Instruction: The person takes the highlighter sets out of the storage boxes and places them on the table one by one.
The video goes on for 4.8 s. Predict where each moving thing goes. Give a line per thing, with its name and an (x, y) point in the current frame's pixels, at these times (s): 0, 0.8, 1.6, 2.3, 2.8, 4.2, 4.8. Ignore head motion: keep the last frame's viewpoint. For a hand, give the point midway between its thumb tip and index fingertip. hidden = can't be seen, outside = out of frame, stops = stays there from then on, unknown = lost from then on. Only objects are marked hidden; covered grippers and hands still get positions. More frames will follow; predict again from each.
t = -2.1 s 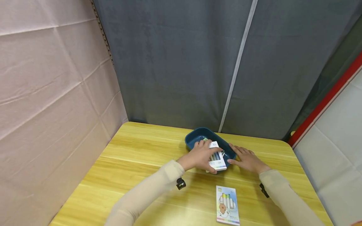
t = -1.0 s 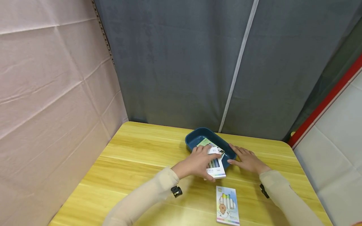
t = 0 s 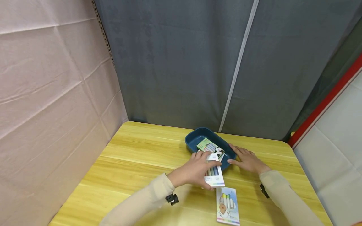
white highlighter box with window: (213, 171) (211, 176) (209, 180) (207, 184) (207, 186) (206, 195) (206, 198)
left hand: (218, 179) (217, 184) (214, 190) (213, 193) (212, 195) (211, 205) (211, 207)

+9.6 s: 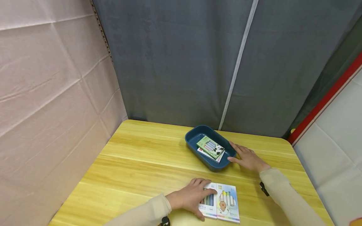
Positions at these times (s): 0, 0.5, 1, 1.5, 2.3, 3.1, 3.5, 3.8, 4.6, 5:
left hand: (213, 209) (212, 209) (213, 210) (214, 204) (214, 196) (217, 186) (218, 179) (219, 175) (220, 167) (221, 163)

